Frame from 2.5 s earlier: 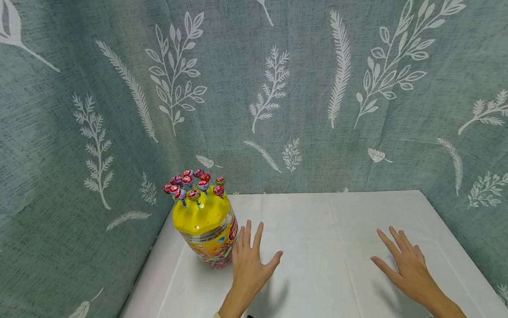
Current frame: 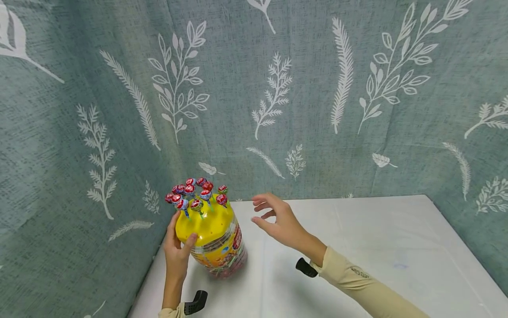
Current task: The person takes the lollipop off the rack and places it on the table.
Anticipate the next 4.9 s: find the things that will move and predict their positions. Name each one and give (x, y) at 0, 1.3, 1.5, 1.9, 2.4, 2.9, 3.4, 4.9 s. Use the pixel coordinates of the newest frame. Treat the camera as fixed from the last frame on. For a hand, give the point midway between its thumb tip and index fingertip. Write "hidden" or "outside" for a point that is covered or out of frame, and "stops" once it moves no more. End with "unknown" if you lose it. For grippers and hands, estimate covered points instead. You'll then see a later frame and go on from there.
dark pink lollipop with yellow stick: (221, 201) (224, 199) (224, 191) (241, 186) (257, 197) (267, 207) (271, 213) (271, 223)
right hand: (246, 209) (218, 198) (220, 193) (235, 190) (250, 200) (259, 210) (265, 216) (269, 221)

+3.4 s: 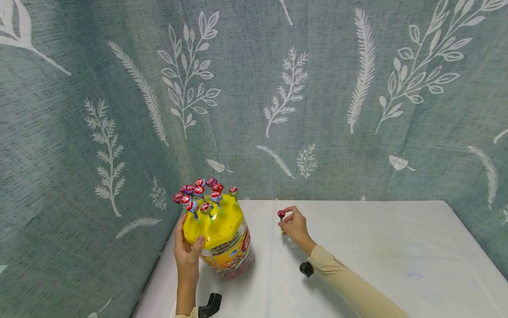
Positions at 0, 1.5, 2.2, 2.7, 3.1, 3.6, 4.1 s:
dark pink lollipop with yellow stick: (281, 215) (281, 225) stops
right hand: (274, 217) (277, 222) (271, 207) (261, 202) (250, 200) (235, 194) (226, 193)

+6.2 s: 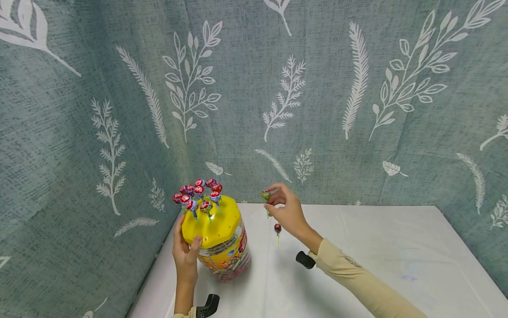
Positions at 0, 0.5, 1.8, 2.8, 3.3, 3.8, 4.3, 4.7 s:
green lollipop with green stick: (265, 195) (277, 206) (286, 218) (289, 228) stops
right hand: (260, 197) (270, 207) (279, 221) (283, 231) (285, 231) (283, 222) (275, 217) (265, 213)

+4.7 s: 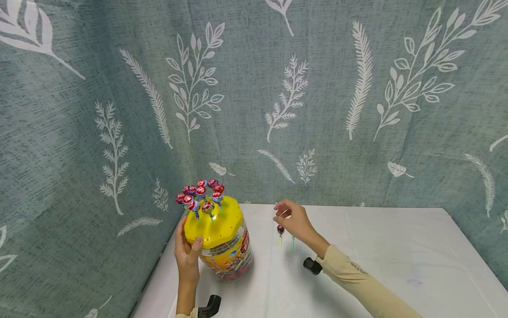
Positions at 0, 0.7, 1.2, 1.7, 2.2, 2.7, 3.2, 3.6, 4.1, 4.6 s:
blue lollipop with green stick: (217, 197) (217, 197) (217, 197) (215, 199) (219, 190) (239, 194) (253, 196) (263, 198) (276, 204) (289, 210)
right hand: (267, 213) (246, 206) (221, 197) (212, 200) (213, 192) (234, 195) (247, 198) (257, 201) (269, 206) (280, 212)

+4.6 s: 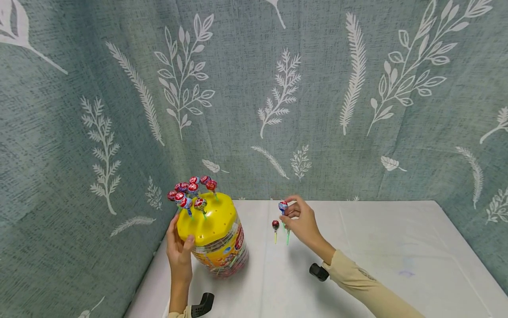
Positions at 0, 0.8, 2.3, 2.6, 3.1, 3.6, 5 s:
blue lollipop with green stick: (283, 207) (297, 215) (299, 227) (299, 226) hidden hidden hidden
right hand: (274, 209) (289, 217) (293, 228) (294, 227) (289, 220) (275, 214) (236, 193)

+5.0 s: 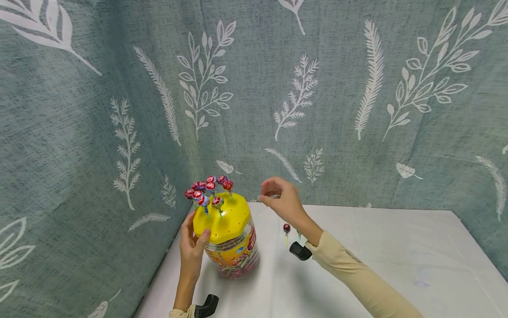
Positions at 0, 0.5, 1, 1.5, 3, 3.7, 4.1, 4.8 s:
bright red lollipop: (228, 185) (228, 185) (228, 185) (227, 187) (264, 188) (286, 200) (295, 208) (307, 216)
right hand: (254, 192) (235, 187) (221, 188) (223, 187) (258, 190) (279, 202) (287, 209) (300, 217)

